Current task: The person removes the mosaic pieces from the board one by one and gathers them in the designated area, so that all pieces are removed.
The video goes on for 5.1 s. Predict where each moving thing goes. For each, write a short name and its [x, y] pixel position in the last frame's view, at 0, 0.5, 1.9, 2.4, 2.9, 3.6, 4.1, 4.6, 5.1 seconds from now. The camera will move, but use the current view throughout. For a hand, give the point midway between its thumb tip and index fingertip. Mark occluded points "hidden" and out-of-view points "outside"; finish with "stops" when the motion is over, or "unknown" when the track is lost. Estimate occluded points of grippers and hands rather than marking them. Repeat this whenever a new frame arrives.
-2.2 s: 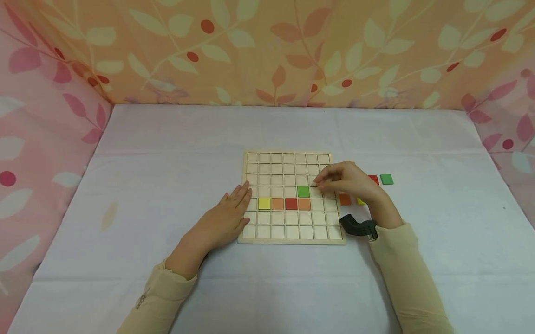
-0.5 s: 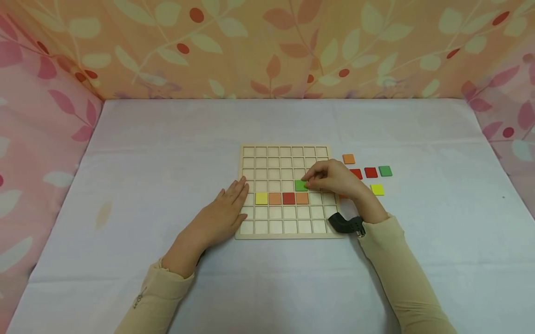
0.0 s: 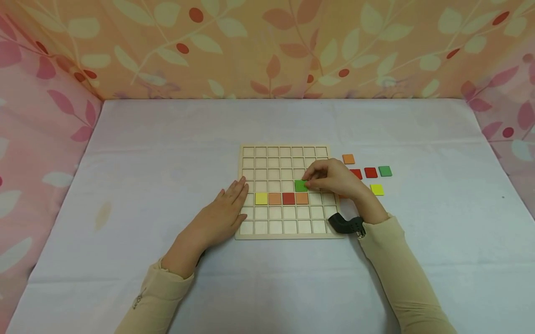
light green square tile: [301, 186] [301, 186] [337, 186] [348, 185] [356, 184] [367, 184] [376, 183] [382, 184] [388, 185]
right hand: [304, 183] [304, 183] [342, 182] [353, 180] [362, 180] [372, 179] [382, 178] [389, 179] [394, 180]

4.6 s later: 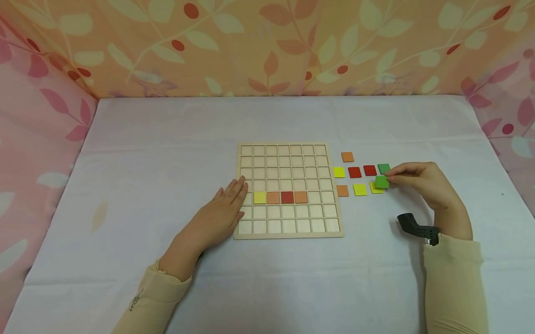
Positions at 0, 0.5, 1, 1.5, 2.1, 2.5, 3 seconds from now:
right hand: [388, 176] [393, 178] [396, 181] [398, 179] [400, 179] [401, 179] [392, 176]

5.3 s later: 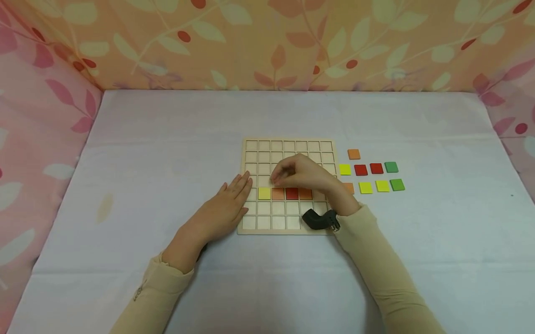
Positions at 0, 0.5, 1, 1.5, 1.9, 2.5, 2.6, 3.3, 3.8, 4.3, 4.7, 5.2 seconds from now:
yellow square tile: [264, 193] [264, 193] [264, 194] [264, 194] [264, 194] [264, 193] [264, 193] [271, 191] [279, 194] [292, 199] [310, 202] [334, 212]
right hand: [272, 184] [268, 188] [267, 191] [266, 191] [265, 191] [265, 190] [265, 190] [272, 186] [282, 190] [295, 194] [313, 199] [338, 208]

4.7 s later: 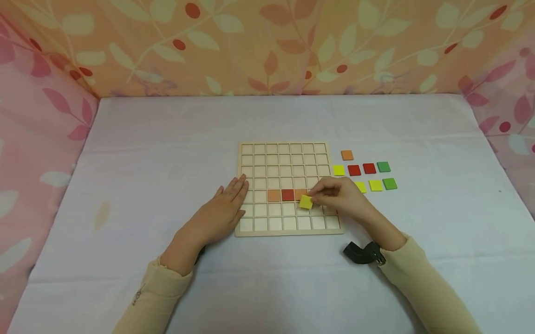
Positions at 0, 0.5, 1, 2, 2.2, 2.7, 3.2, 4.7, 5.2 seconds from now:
yellow square tile: [306, 202] [329, 212] [343, 211] stops
right hand: [309, 199] [333, 207] [346, 206] [350, 205] [350, 204] [352, 203] [352, 204] [290, 189] [279, 188]

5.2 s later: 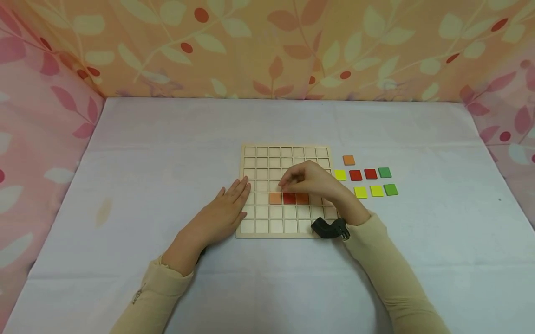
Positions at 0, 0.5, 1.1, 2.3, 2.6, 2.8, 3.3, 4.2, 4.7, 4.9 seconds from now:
orange square tile: [276, 199] [276, 199] [275, 199] [275, 199] [276, 199] [278, 199] [289, 197] [300, 199] [308, 201] [310, 202]
right hand: [280, 190] [278, 191] [275, 195] [274, 197] [275, 196] [277, 195] [288, 194] [300, 195] [308, 198] [309, 199]

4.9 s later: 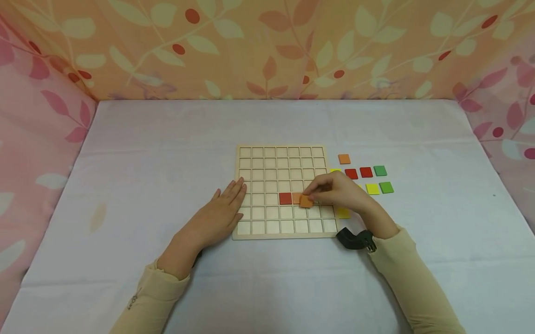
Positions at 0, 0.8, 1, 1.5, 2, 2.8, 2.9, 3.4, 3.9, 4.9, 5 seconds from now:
orange square tile: [306, 201] [326, 201] [339, 204] [355, 206] [361, 207] stops
right hand: [306, 198] [327, 198] [340, 201] [357, 203] [363, 205] [360, 205] [360, 205] [360, 205] [361, 205] [357, 204] [356, 202]

